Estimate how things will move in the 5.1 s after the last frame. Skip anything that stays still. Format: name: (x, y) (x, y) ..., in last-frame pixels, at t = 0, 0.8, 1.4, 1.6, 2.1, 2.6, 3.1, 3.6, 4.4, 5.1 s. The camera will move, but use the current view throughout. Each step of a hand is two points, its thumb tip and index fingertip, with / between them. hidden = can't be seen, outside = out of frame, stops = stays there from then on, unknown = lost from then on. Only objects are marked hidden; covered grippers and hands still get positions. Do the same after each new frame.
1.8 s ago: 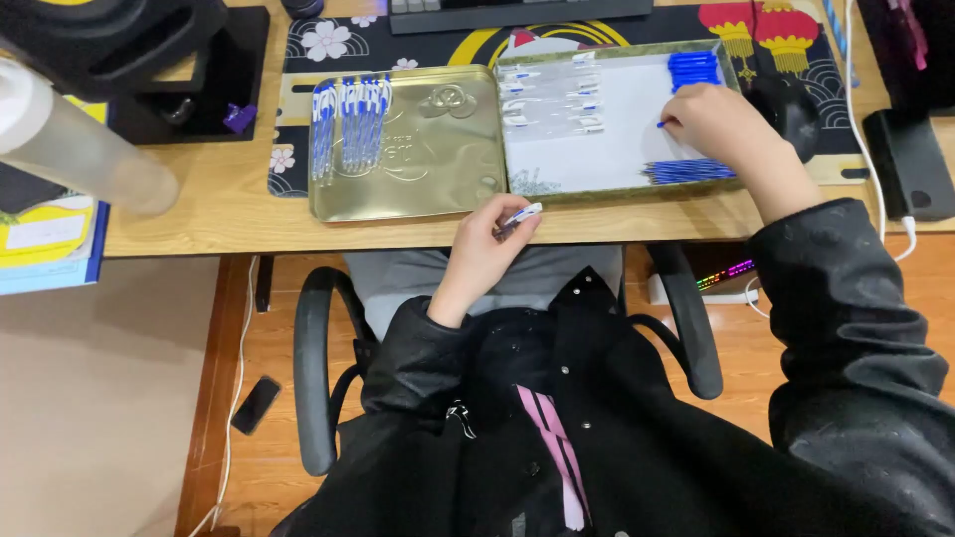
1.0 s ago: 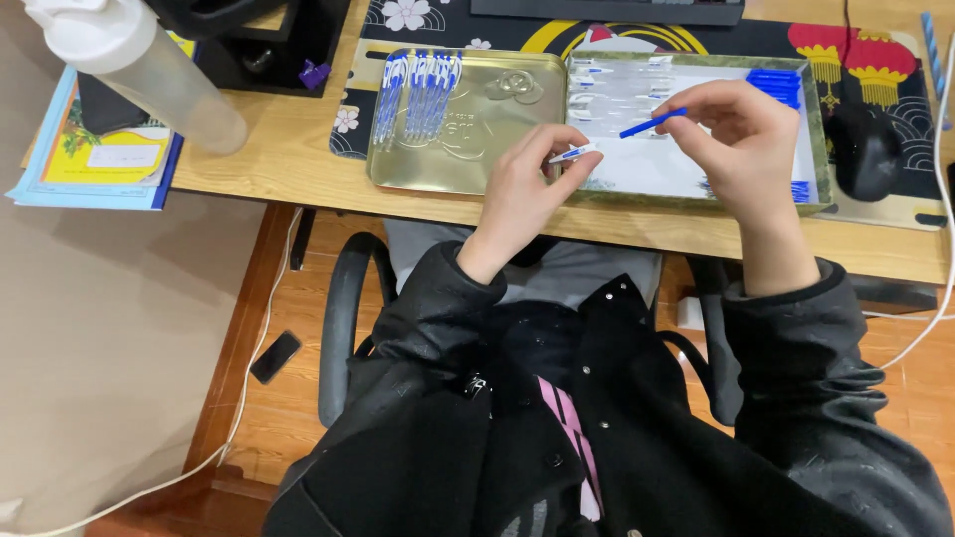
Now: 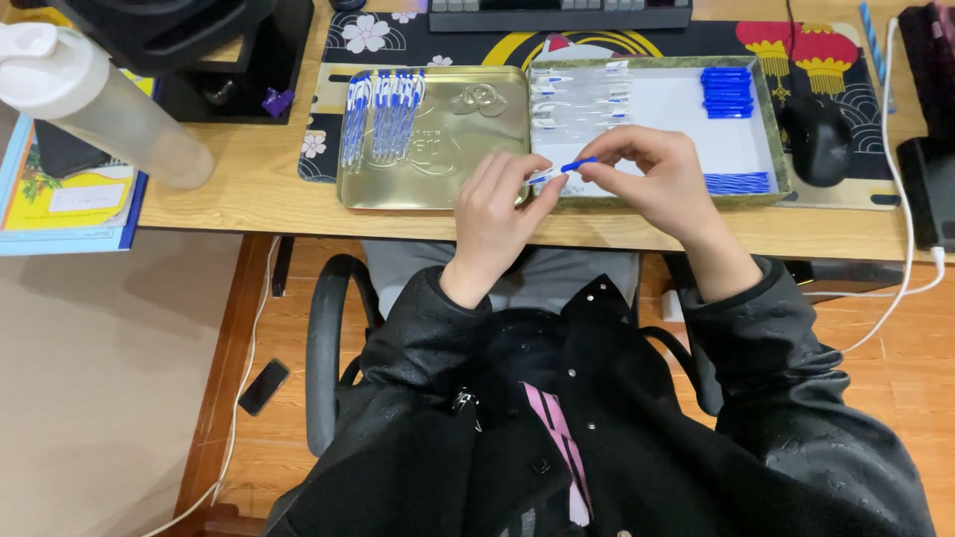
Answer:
clear pen barrel with white clip: (537, 178) (539, 198) (539, 193) (539, 197) (531, 190) (527, 196) (523, 200) (374, 83) hidden hidden
blue pen plunger: (579, 164) (558, 192) (559, 185) (563, 186) (557, 187) (553, 188) (478, 128) (381, 52) hidden hidden
left hand: (565, 174)/(548, 164) (559, 198)/(554, 188) (534, 203)/(539, 189) (544, 211)/(546, 188) (528, 200)/(532, 184) (530, 203)/(532, 189) (534, 203)/(543, 187) (379, 96)/(380, 79) (417, 94)/(412, 89) (522, 198)/(533, 178)
right hand: (579, 167)/(582, 158) (565, 201)/(559, 181) (575, 223)/(574, 183) (572, 224)/(569, 186) (577, 218)/(591, 167) (568, 220)/(555, 191) (573, 217)/(557, 188) (571, 212)/(573, 175) (566, 211)/(555, 189) (612, 175)/(610, 166)

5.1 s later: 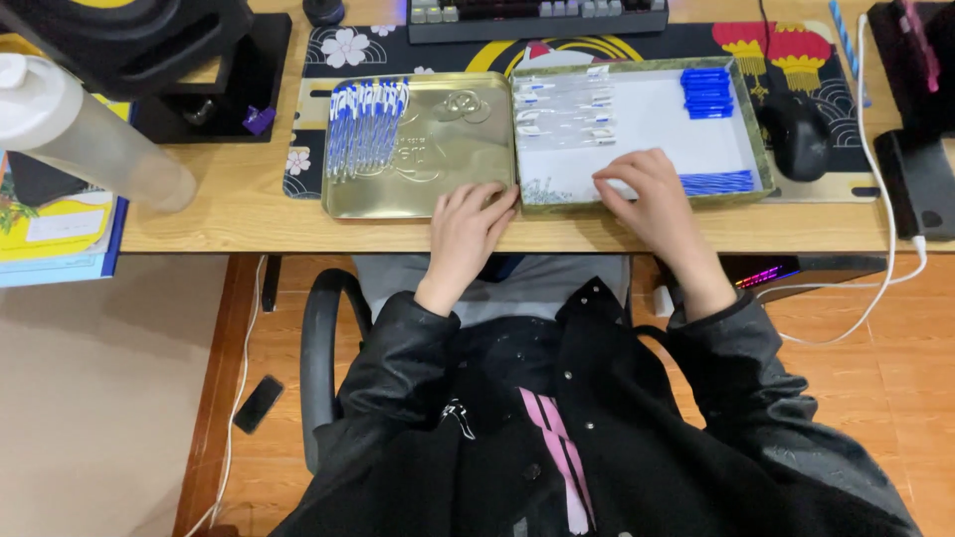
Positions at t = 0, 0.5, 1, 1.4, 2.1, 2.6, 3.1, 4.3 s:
clear pen barrel with white clip: (567, 145) (567, 145) (567, 145) (565, 141) (484, 231) (492, 190) (480, 199) (507, 245)
left hand: (511, 211)/(520, 191) (508, 211)/(514, 191) (508, 213)/(518, 193) (509, 214)/(516, 196) (472, 202)/(492, 221) (485, 220)/(482, 180) (487, 220)/(493, 193) (522, 238)/(530, 230)
right hand: (598, 185)/(596, 177) (593, 140)/(591, 139) (594, 142)/(597, 127) (601, 141)/(607, 136) (555, 164)/(546, 156) (541, 184)/(541, 177) (545, 177)/(544, 170) (543, 239)/(529, 238)

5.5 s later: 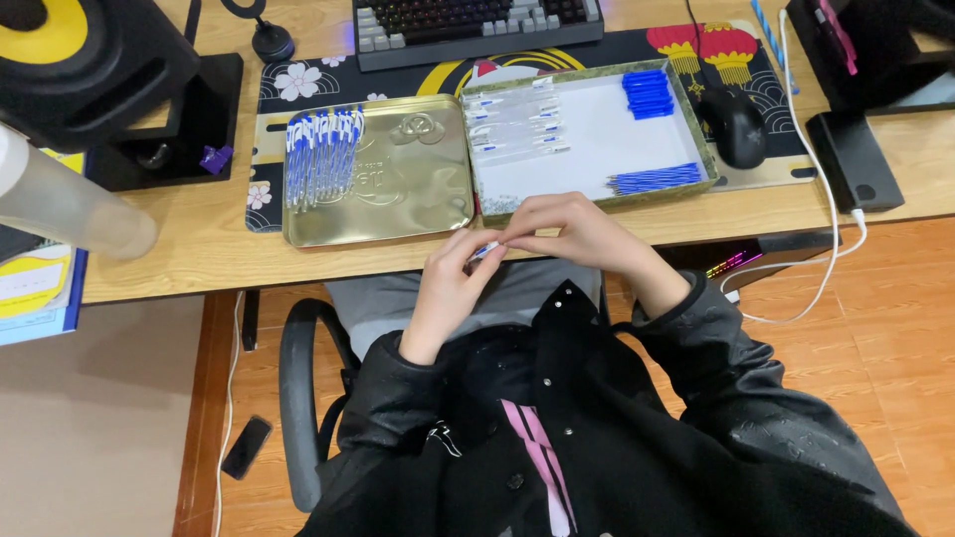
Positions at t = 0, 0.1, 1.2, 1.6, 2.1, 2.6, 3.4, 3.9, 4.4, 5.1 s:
clear pen barrel with white clip: (480, 254) (482, 254) (467, 239) (445, 229) (420, 232) (421, 233) (449, 241) (483, 254) (481, 254) (456, 241)
thin blue ink refill: hidden hidden hidden hidden hidden hidden (588, 165) (528, 237) (525, 234) hidden
left hand: (502, 250)/(506, 236) (503, 253)/(505, 237) (479, 235)/(486, 227) (456, 229)/(461, 214) (376, 214)/(377, 207) (382, 214)/(383, 204) (461, 234)/(472, 231) (501, 252)/(508, 243) (501, 252)/(504, 241) (471, 240)/(471, 230)
right hand: (509, 243)/(493, 242) (509, 243)/(493, 242) (654, 113)/(654, 121) (610, 133)/(614, 136) (573, 145)/(579, 150) (646, 173)/(648, 172) (595, 168)/(592, 169) (536, 238)/(526, 234) (540, 231)/(519, 215) (614, 128)/(619, 123)

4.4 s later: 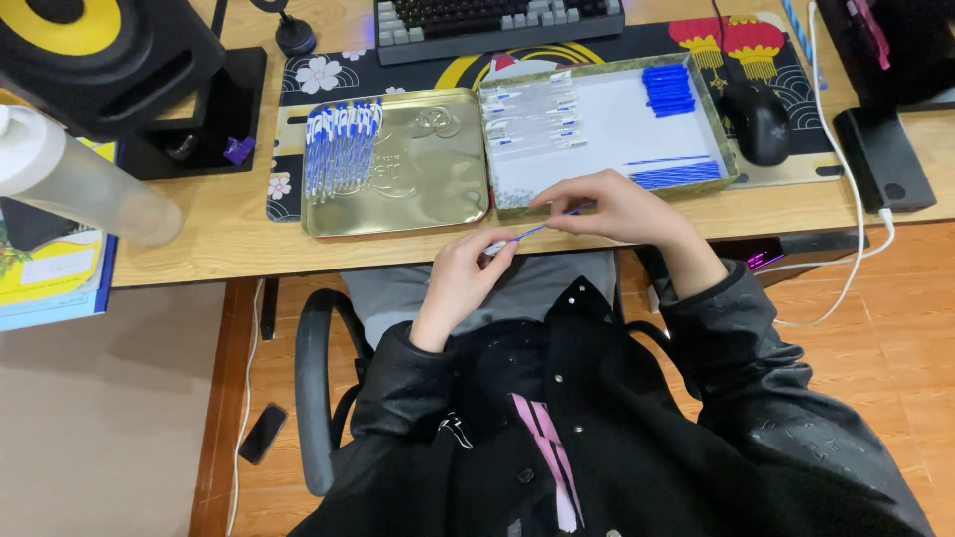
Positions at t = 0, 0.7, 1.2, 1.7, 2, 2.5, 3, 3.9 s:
clear pen barrel with white clip: (494, 248) (469, 234) (467, 237) (467, 235) (472, 235) (482, 194) (480, 202) (482, 202)
blue pen plunger: hidden hidden hidden hidden (635, 133) (571, 140) (525, 174) (520, 179)
left hand: (513, 246)/(517, 235) (484, 233)/(484, 224) (483, 235)/(483, 225) (483, 234)/(483, 224) (487, 234)/(487, 225) (502, 193)/(504, 181) (497, 200)/(497, 185) (493, 201)/(493, 185)
right hand: (552, 226)/(532, 210) (630, 124)/(635, 119) (666, 120)/(670, 126) (664, 125)/(673, 130) (648, 135)/(644, 132) (582, 132)/(586, 125) (536, 165)/(539, 158) (527, 173)/(527, 173)

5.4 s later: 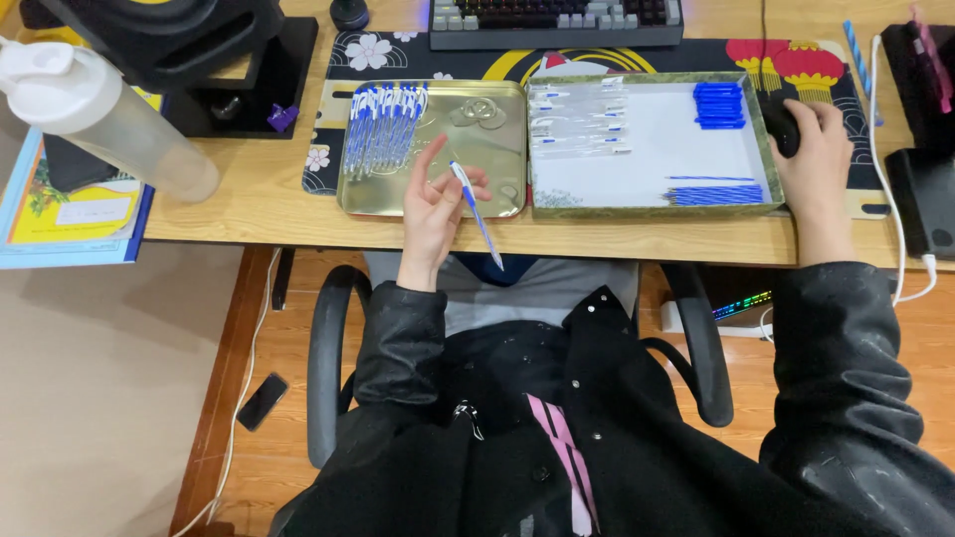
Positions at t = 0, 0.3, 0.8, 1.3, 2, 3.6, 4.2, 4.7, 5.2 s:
clear pen barrel with white clip: (477, 218) (465, 220) (447, 224) (447, 225) (447, 226) (447, 219) (443, 217) (445, 219) (434, 160)
black computer mouse: (786, 131) (811, 135) (792, 140) (788, 138) (787, 139) (793, 131) stops
left hand: (458, 180)/(444, 136) (450, 184)/(441, 147) (447, 183)/(445, 155) (448, 183)/(447, 156) (450, 184)/(449, 156) (461, 180)/(469, 166) (467, 182)/(477, 164) (465, 173)/(484, 158) (409, 112)/(403, 90)
right hand: (767, 137)/(787, 103) (801, 141)/(822, 110) (782, 143)/(798, 112) (775, 144)/(790, 113) (771, 146)/(786, 116) outside outside outside (803, 109)/(781, 97)

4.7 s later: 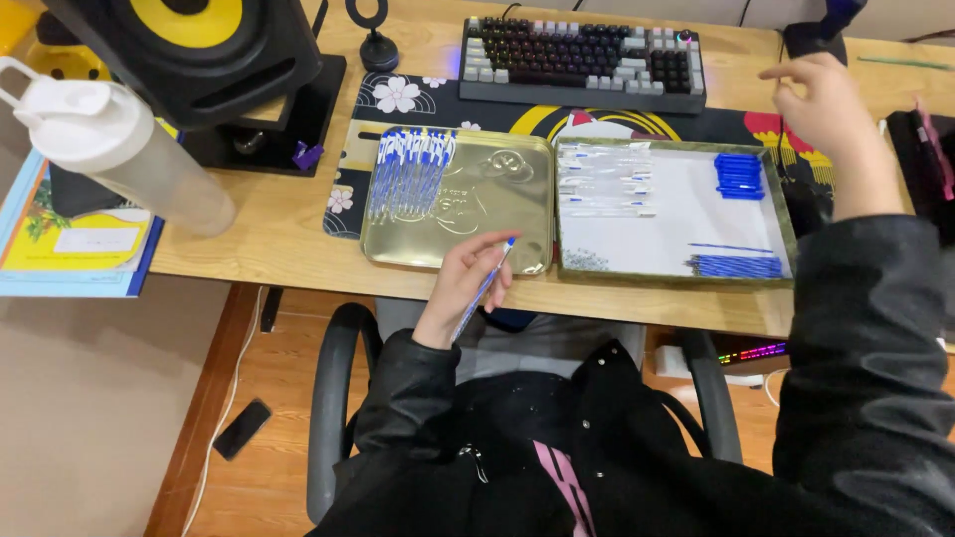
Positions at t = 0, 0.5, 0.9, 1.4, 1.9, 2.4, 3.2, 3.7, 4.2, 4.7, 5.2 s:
clear pen barrel with white clip: (480, 292) (479, 240) (446, 239) (460, 272) (442, 253) hidden hidden hidden hidden hidden hidden
blue pen plunger: (512, 242) hidden hidden hidden (442, 198) hidden hidden hidden hidden hidden hidden
black computer mouse: (813, 206) (813, 206) (821, 231) (816, 222) (819, 224) (814, 228) (821, 223) (816, 224) stops
left hand: (505, 250)/(522, 233) (461, 194)/(454, 170) (429, 190)/(420, 166) (465, 226)/(447, 182) (450, 208)/(453, 205) (415, 172)/(406, 147) (561, 219)/(576, 213) outside (827, 536)/outside outside outside
right hand: (787, 88)/(761, 78) (831, 205)/(809, 190) (821, 201)/(825, 182) (801, 228)/(830, 202) (803, 231)/(835, 203) (800, 231)/(827, 206) (807, 227)/(835, 201) unknown

